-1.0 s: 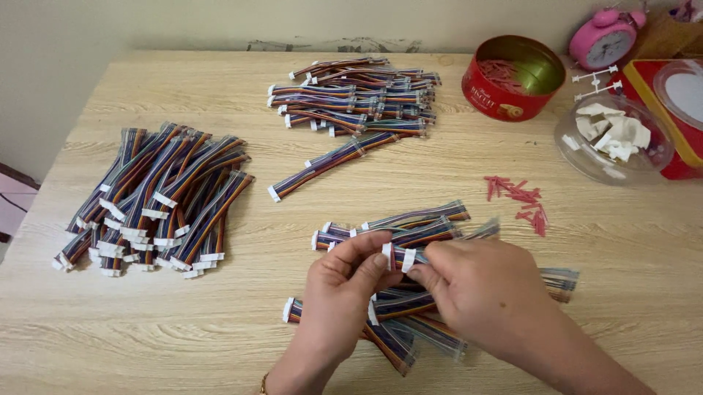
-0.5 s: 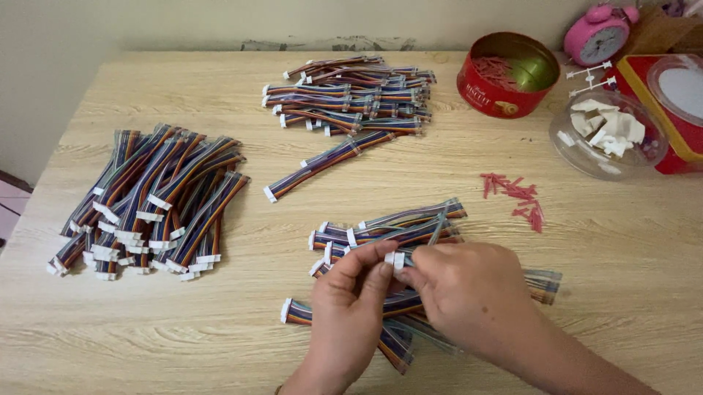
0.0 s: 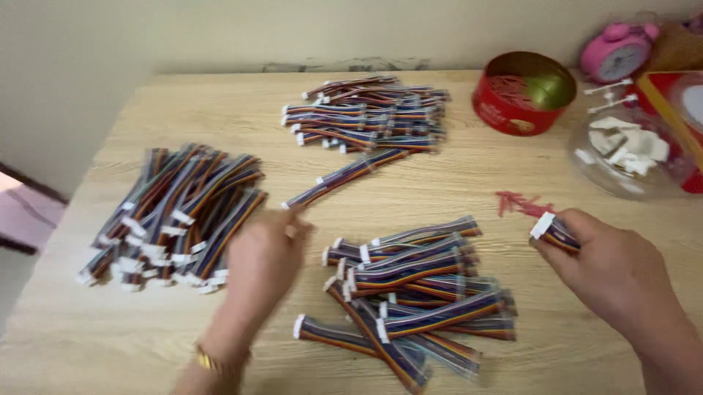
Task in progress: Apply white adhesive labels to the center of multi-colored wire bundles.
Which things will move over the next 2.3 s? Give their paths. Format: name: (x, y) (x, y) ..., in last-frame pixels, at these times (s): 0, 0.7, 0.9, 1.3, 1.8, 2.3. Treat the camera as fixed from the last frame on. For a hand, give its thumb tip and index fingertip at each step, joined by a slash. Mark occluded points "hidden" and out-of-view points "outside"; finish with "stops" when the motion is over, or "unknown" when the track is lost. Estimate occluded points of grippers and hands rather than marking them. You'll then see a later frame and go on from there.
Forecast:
multi-colored wire bundle with white connectors: (562, 236) (509, 204) (504, 200) (569, 243) (518, 283) (458, 277)
multi-colored ribbon wire with white connector: (327, 184) (303, 173) (311, 204) (351, 241) (403, 237) (422, 252)
small red strip: hidden hidden (463, 202) (442, 200) stops
left hand: (310, 228)/(300, 211) (266, 211)/(254, 202) (261, 239)/(253, 232) (293, 273)/(288, 255) (355, 260)/(359, 242) (372, 263)/(378, 247)
right hand: (528, 244)/(546, 237) (487, 212)/(502, 200) (496, 209)/(502, 203) (525, 216)/(530, 216) (479, 263)/(474, 250) (419, 274)/(416, 270)

